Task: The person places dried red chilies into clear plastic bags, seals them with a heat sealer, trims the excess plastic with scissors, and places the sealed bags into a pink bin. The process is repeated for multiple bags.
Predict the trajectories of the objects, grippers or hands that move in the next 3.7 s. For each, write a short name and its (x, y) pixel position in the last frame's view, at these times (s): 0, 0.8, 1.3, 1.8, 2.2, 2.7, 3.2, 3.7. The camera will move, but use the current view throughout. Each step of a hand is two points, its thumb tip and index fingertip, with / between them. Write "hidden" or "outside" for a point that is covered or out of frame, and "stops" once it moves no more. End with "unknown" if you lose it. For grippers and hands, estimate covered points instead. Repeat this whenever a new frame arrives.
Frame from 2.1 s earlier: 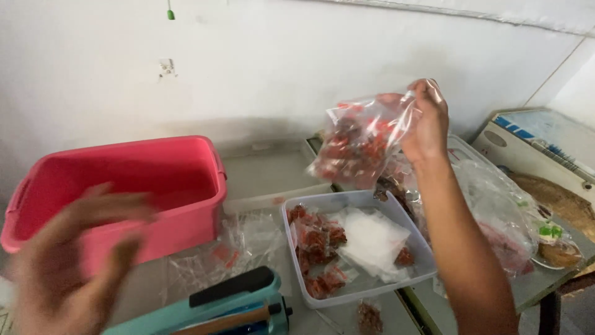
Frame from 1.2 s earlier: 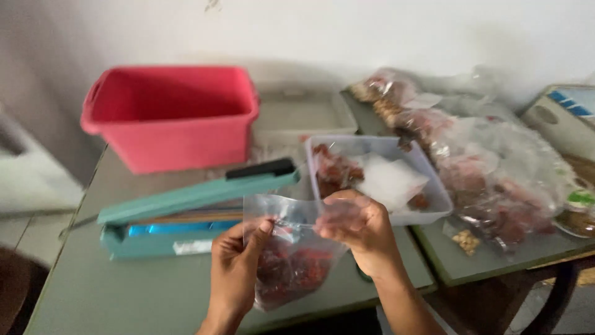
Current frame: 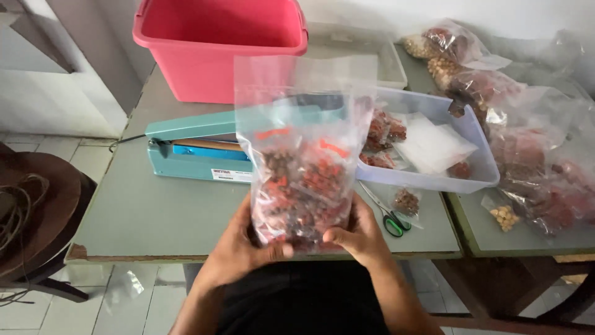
clear bag of red chili packets: (302, 172) (310, 174) (279, 110) outside outside (275, 18) (289, 14) outside
pink plastic bin: (221, 47) (221, 47) (221, 47) (221, 47) (223, 32) (229, 19) (237, 1) outside
left hand: (290, 253)/(277, 182) (241, 221)/(252, 166) (265, 75)/(242, 71) outside/(229, 5) (167, 8)/(150, 5) (163, 19)/(156, 5) (174, 5)/outside outside
right hand: (325, 238)/(324, 191) (359, 197)/(351, 197) (362, 168)/(358, 151) outside outside outside outside outside

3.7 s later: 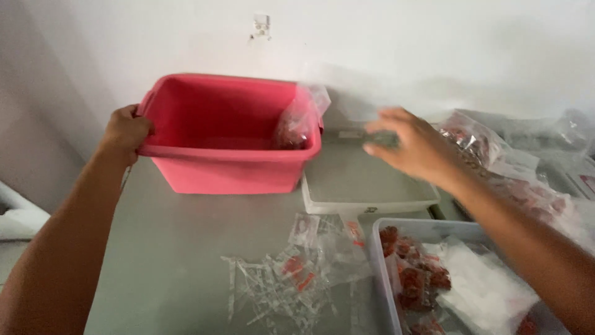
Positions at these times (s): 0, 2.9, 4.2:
clear bag of red chili packets: (472, 140) (593, 189) (411, 319)
pink plastic bin: (232, 135) (183, 198) (183, 198)
right hand: (369, 150)/(367, 132) outside outside

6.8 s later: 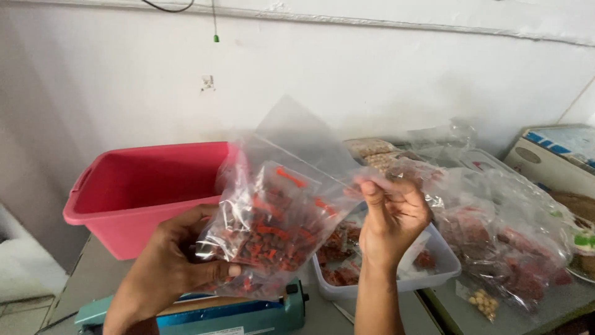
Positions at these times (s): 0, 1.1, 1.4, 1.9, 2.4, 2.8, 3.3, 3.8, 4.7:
clear bag of red chili packets: (274, 214) outside outside outside outside outside outside outside outside
green-handled scissors: hidden outside outside (360, 334) (373, 326) (394, 315) outside outside hidden
left hand: (241, 270)/(243, 217) outside outside outside/(256, 328) (250, 334)/(249, 327) outside/(260, 325) outside outside/(257, 330) outside/(254, 318)
right hand: (367, 183)/(376, 182) (390, 326)/(379, 317) (370, 319)/(372, 309) (359, 334)/(360, 328) (372, 320)/(372, 310) (394, 298)/(397, 289) (337, 313)/(330, 315) (336, 317)/(309, 314) (344, 285)/(360, 315)

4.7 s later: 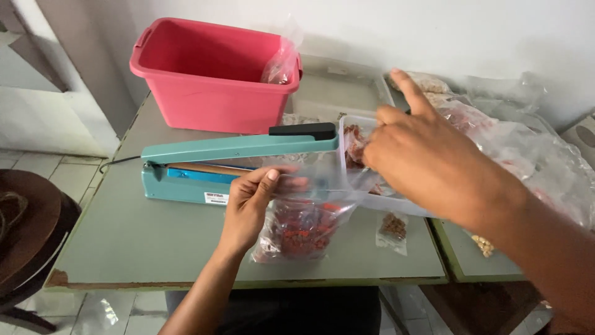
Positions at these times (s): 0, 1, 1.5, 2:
clear bag of red chili packets: (299, 219) (278, 224) (250, 19) (254, 43)
green-handled scissors: hidden (287, 179) outside outside
left hand: (276, 172)/(297, 172) (260, 245)/(258, 208) unknown
right hand: (388, 157)/(395, 183) (295, 207)/(312, 196) outside outside

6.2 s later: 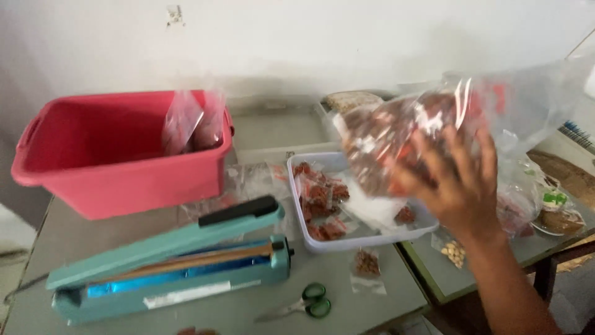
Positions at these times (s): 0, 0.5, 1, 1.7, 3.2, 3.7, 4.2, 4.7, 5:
clear bag of red chili packets: (423, 135) outside outside outside outside outside outside outside outside
green-handled scissors: (300, 305) hidden hidden (314, 307) (246, 301) (162, 323) (143, 313) (214, 280) (243, 262)
right hand: (384, 175)/(393, 148) outside outside (316, 311)/(316, 309) (252, 297)/(222, 328) (151, 310)/outside (133, 302)/(130, 334) (240, 253)/(206, 297) (267, 227)/(243, 273)

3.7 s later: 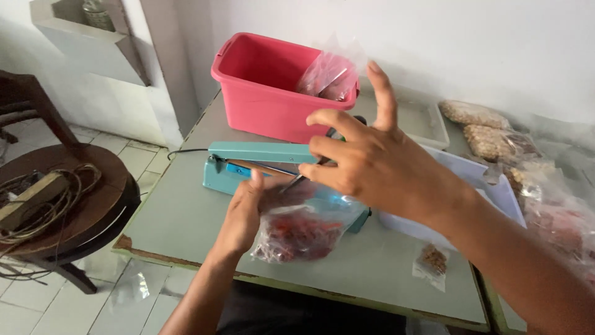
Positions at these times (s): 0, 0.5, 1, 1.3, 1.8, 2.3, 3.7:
clear bag of red chili packets: (302, 226) (302, 227) (306, 224) (309, 225) (313, 224) (314, 224) (305, 249)
green-handled scissors: (314, 167) (301, 160) (342, 168) (364, 168) (339, 166) (386, 168) hidden
left hand: (258, 169)/(307, 179) (279, 175)/(307, 180) (279, 169)/(308, 174) (276, 168)/(307, 172) (283, 168)/(313, 170) (281, 170)/(309, 173) (243, 260)/(231, 254)
right hand: (323, 147)/(317, 165) (312, 140)/(301, 160) (377, 149)/(344, 167) (403, 139)/(370, 167) (370, 141)/(342, 165) (421, 151)/(408, 169) (318, 256)/(299, 205)

